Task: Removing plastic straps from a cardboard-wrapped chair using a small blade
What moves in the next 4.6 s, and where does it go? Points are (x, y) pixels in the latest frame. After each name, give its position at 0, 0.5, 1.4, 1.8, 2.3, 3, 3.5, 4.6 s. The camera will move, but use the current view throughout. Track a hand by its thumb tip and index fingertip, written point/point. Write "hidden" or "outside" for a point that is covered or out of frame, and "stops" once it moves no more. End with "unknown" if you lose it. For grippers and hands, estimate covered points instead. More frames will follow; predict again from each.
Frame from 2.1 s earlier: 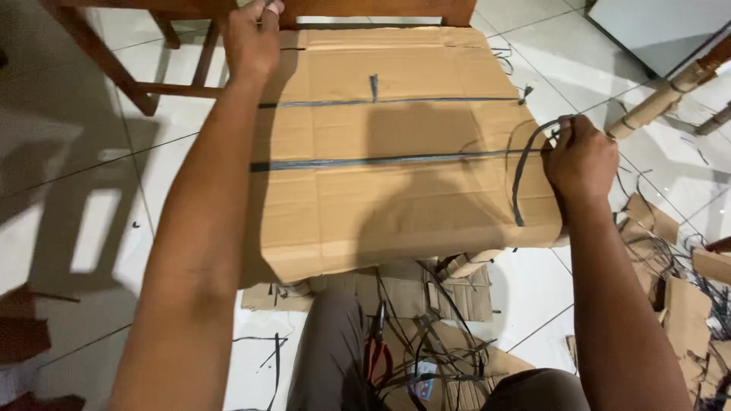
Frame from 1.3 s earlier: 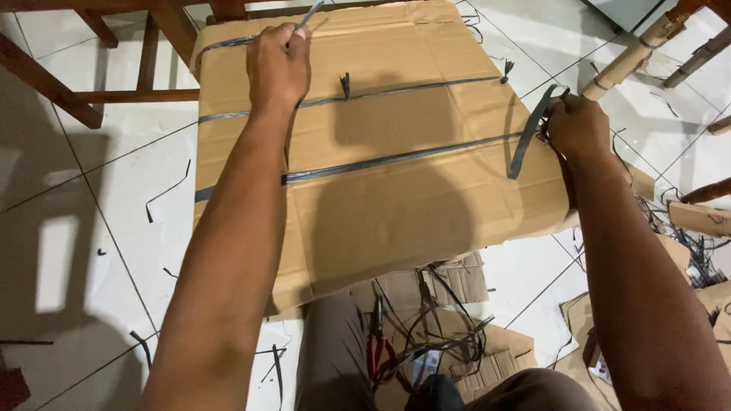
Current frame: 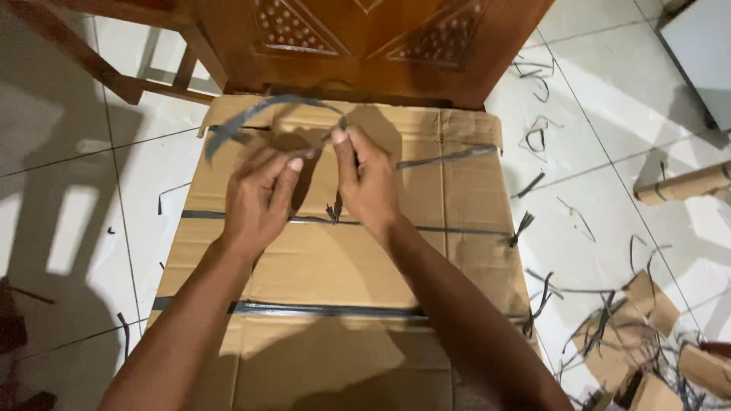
long dark gray plastic strap: (340, 126) (349, 171) (366, 174) (366, 165) (351, 146) (331, 155) (335, 152) (342, 138)
left hand: (300, 154)/(315, 152) (307, 156)/(316, 160) (301, 182)/(302, 171) (288, 161)/(290, 160) (260, 135)/(261, 127) (153, 102)/(162, 97) (187, 97)/(188, 91) (230, 96)/(236, 86)
right hand: (338, 131)/(325, 140) (315, 178)/(310, 179) (497, 129)/(500, 156) (498, 135)/(504, 158) (481, 148)/(490, 141) (327, 156)/(340, 172) (315, 148)/(338, 176) (342, 131)/(346, 156)

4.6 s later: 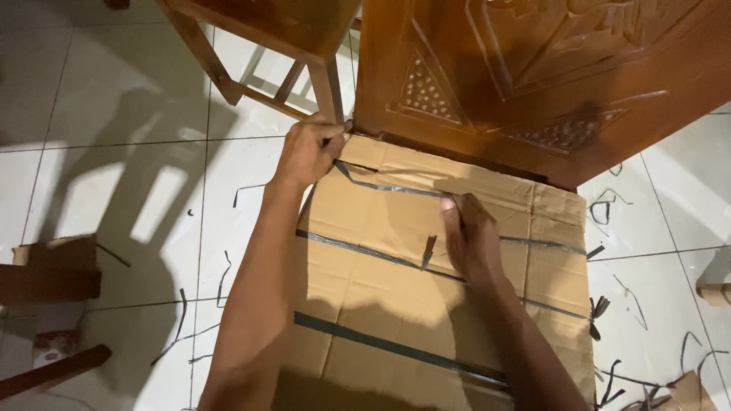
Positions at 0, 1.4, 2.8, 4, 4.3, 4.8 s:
long dark gray plastic strap: (441, 195) (450, 194) (460, 197) (464, 201) (444, 195) (462, 183)
left hand: (346, 136)/(353, 129) (382, 131)/(385, 133) (431, 175)/(443, 171) (459, 201)/(471, 196) (521, 235)/(541, 226) (589, 239)/(592, 238)
right hand: (450, 194)/(443, 214) (469, 194)/(458, 202) (504, 210)/(495, 214) (597, 260)/(596, 255) (606, 265)/(596, 261) (616, 241)/(598, 245)

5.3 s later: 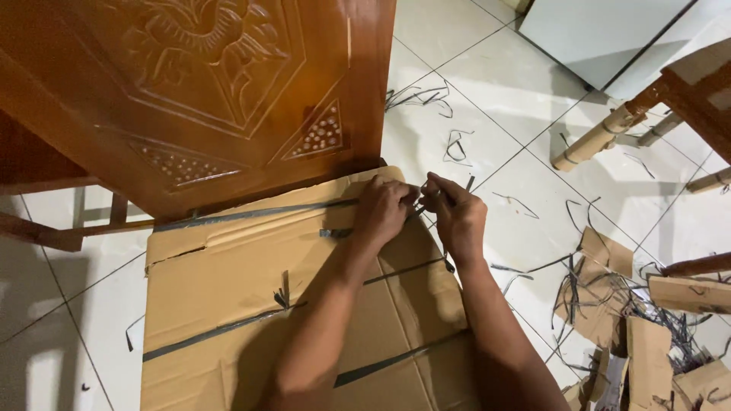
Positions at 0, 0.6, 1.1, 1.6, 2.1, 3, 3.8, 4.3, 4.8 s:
long dark gray plastic strap: (299, 208) (289, 211) (280, 218) (286, 224) (288, 223) (285, 237) (294, 232) (298, 229) (285, 231)
left hand: (403, 203)/(411, 195) (408, 190)/(410, 190) (157, 237)/(163, 231) (163, 250)/(178, 251) (150, 238)/(177, 250) (152, 261)/(172, 253) (167, 264)/(165, 272) (176, 244)/(152, 253) (400, 188)/(388, 202)
right hand: (433, 189)/(429, 174) (419, 182)/(415, 186) (388, 194)/(395, 195) (398, 198)/(400, 202) (406, 194)/(405, 202) (394, 210)/(391, 215) (415, 190)/(407, 199) (421, 186)/(417, 192) (417, 177)/(415, 188)

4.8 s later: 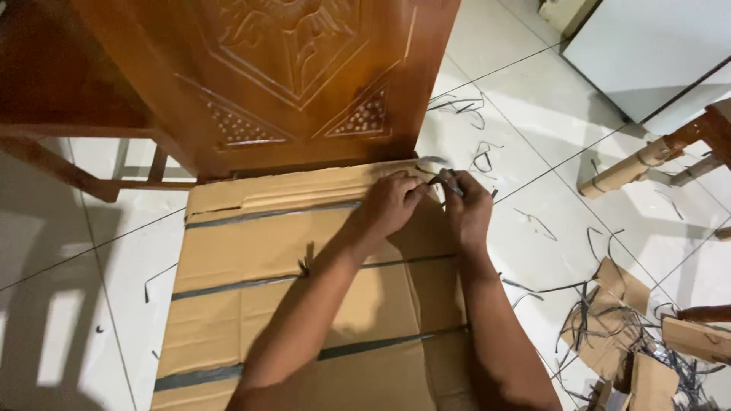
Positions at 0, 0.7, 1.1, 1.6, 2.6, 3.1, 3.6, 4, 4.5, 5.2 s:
left hand: (430, 183)/(415, 195) (436, 186)/(428, 193) (432, 198)/(431, 194) (442, 187)/(438, 194) (440, 187)/(437, 189) (442, 181)/(432, 187) (445, 184)/(438, 183) (444, 184)/(445, 184) (444, 186)/(435, 191) (443, 184)/(437, 189)
right hand: (447, 175)/(444, 185) (447, 181)/(441, 177) (434, 175)/(428, 173) (460, 184)/(460, 176) (491, 179)/(482, 182) (443, 195)/(440, 184) (438, 198)/(436, 188) (442, 191)/(438, 176) (446, 192)/(442, 177) (471, 182)/(458, 181)

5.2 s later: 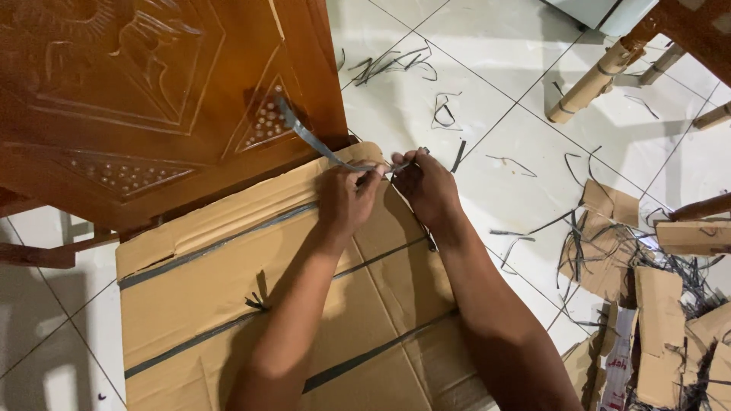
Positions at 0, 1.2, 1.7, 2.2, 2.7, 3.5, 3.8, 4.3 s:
left hand: (383, 166)/(380, 172) (385, 158)/(384, 186) (386, 155)/(383, 181) (387, 153)/(390, 174) (381, 151)/(379, 177) (381, 149)/(381, 177) (375, 148)/(383, 163) (381, 182)/(378, 181)
right hand: (418, 151)/(404, 154) (407, 144)/(401, 154) (420, 143)/(407, 151) (408, 150)/(396, 159) (402, 154)/(404, 162) (390, 180)/(391, 184) stops

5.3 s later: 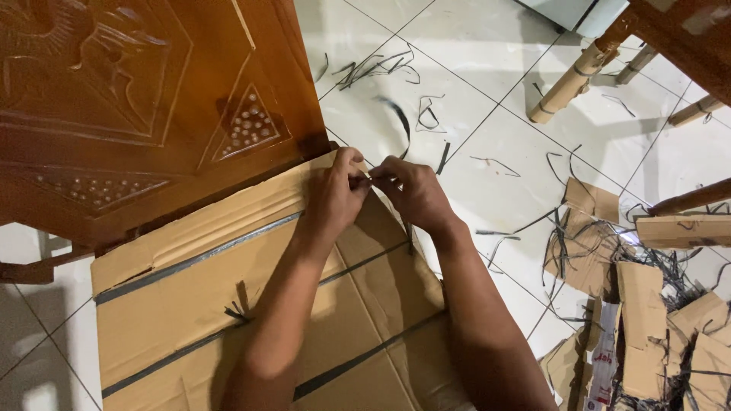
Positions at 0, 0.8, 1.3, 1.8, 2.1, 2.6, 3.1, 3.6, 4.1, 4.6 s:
left hand: (366, 185)/(361, 161) (363, 185)/(353, 161) (363, 184)/(365, 181) (367, 189)/(365, 186) (370, 188)/(364, 191) (368, 193)/(362, 192) (372, 191)/(362, 193) (373, 193)/(361, 195) (374, 187)/(371, 186) (379, 185)/(372, 186)
right hand: (375, 181)/(372, 179) (369, 186)/(369, 183) (374, 175)/(366, 188) (373, 177)/(377, 190) (378, 178)/(377, 181) (376, 179)/(377, 178) (372, 168)/(380, 173) (380, 171)/(383, 174) (386, 218)/(380, 221) (395, 248)/(387, 236)

